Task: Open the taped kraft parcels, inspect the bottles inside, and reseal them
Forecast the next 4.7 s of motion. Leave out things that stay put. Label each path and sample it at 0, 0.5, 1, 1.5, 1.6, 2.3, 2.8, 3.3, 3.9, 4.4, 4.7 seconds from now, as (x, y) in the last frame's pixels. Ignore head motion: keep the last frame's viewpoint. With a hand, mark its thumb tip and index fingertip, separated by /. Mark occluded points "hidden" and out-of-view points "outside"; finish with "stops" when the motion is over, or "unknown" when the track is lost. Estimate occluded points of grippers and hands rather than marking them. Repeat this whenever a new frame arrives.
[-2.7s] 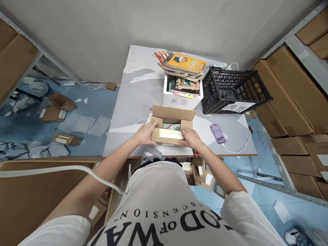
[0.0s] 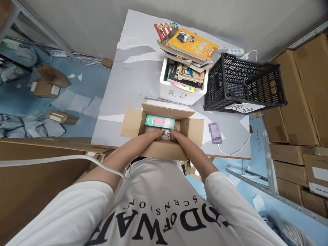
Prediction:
crumpled white and green wrapper: (166, 135) (164, 137) (164, 134) (172, 132) (171, 135) (168, 142) (128, 121) (121, 129) stops
green and white bottle carton: (160, 122) (160, 122) (160, 122) (160, 122) (160, 122) (160, 122) (160, 122) (160, 122) (159, 123) (167, 126) (158, 123)

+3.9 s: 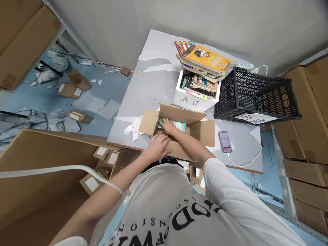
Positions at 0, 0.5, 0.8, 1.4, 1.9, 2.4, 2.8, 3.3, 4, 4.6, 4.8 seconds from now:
kraft cardboard parcel: (177, 131) (177, 133) (178, 130) (181, 114) stops
green and white bottle carton: (173, 126) (180, 129) (173, 124) (200, 141) (181, 144) (179, 144) (178, 143) (176, 144) (177, 146) stops
left hand: (168, 151)/(169, 142) (171, 150)/(166, 145) (173, 145)/(168, 143) (176, 126)/(173, 122) (175, 144)/(176, 137) (179, 159)/(175, 138) (182, 153)/(178, 136) (180, 153)/(178, 137) (181, 153)/(179, 138) (175, 143)/(177, 136) (178, 155)/(179, 139)
right hand: (163, 132)/(159, 124) (167, 131)/(163, 128) (175, 131)/(173, 124) (204, 153)/(212, 146) (180, 150)/(183, 145) (178, 153)/(183, 146) (180, 150)/(180, 145) (181, 147)/(178, 139) (185, 151)/(179, 147) (180, 149)/(182, 146) (178, 149)/(180, 144)

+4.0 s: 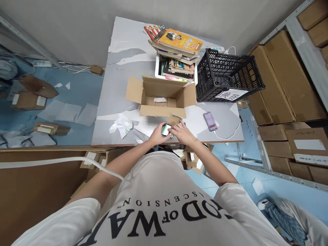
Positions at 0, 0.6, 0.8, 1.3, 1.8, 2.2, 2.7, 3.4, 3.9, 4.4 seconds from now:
cream bottle with metal lid: hidden (168, 130) (168, 131) (171, 128) (185, 102) (182, 104) (188, 106) (192, 107) (188, 102) (184, 101)
left hand: (171, 136)/(167, 123) (164, 129)/(165, 122) (169, 139)/(167, 124) (170, 139)/(168, 129) (170, 140)/(157, 116) (177, 128)/(170, 117) (187, 130)/(180, 120) (186, 130)/(182, 122) (187, 126)/(175, 118) (168, 117)/(176, 118)
right hand: (174, 134)/(169, 131) (170, 133)/(171, 130) (168, 133)/(169, 129) (175, 131)/(175, 124) (202, 81)/(203, 77) (212, 72)/(191, 78) (200, 83)/(192, 81) (204, 83)/(190, 82) (201, 81)/(195, 78) (205, 83)/(192, 77)

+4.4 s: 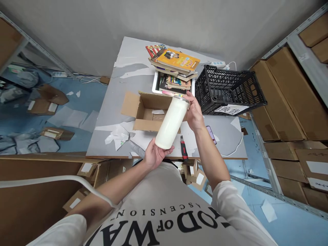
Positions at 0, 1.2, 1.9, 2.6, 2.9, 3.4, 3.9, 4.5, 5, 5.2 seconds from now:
cream bottle with metal lid: (172, 122) (160, 133) (156, 138) (182, 156) (171, 168) (171, 154) (160, 155) (162, 149) stops
left hand: (156, 137)/(166, 137) (143, 149)/(158, 146) (144, 159)/(147, 146) (156, 165)/(157, 157) (161, 163)/(164, 148) (162, 158)/(160, 148) (162, 157)/(159, 147) (161, 157)/(161, 143) (160, 157)/(154, 137) (160, 159)/(158, 147)
right hand: (191, 107)/(182, 99) (174, 120)/(171, 105) (168, 124)/(167, 110) (201, 159)/(202, 135) (180, 174)/(182, 155) (177, 159)/(179, 145) (165, 162)/(163, 148) (165, 157)/(158, 148) (164, 156)/(164, 144) (167, 157)/(169, 148)

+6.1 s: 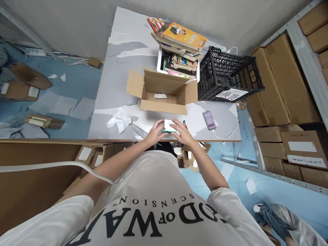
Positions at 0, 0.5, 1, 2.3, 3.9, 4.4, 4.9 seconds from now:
kraft cardboard parcel: (163, 93) (163, 93) (163, 93) (163, 93) (160, 111) stops
green and white bottle carton: (169, 127) (169, 129) (168, 129) (222, 78) stops
left hand: (168, 134)/(167, 127) (167, 134)/(165, 127) (164, 135)/(167, 127) (143, 135)/(142, 133) (146, 119)/(143, 115) (140, 136)/(138, 129) (144, 128)/(141, 123)
right hand: (172, 133)/(170, 126) (169, 138)/(168, 131) (168, 136)/(168, 129) (222, 76)/(224, 77) (179, 120)/(178, 120) (180, 135)/(181, 129) (180, 129)/(180, 126)

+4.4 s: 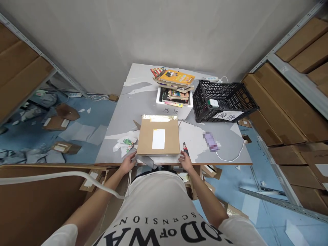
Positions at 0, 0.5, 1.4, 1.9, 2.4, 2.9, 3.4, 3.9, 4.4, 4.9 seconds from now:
red and black utility knife: (186, 150) (186, 150) (187, 148) (188, 146) (149, 132) (148, 133) (148, 132) (172, 134) (201, 129) (195, 148)
left hand: (139, 159)/(139, 152) (142, 152)/(142, 147) (145, 141)/(139, 135) (152, 148)/(153, 143) (153, 150)/(153, 142) (153, 150)/(153, 143) (154, 149)/(153, 143) (154, 149)/(153, 143) (155, 149)/(154, 143) (149, 149)/(151, 143)
right hand: (179, 158)/(180, 151) (177, 152)/(178, 148) (177, 140)/(178, 143) (189, 152)/(192, 147) (157, 136)/(146, 132) (155, 136)/(145, 134) (155, 135)/(144, 134) (179, 136)/(170, 138) (210, 140)/(202, 130) (195, 154)/(196, 148)

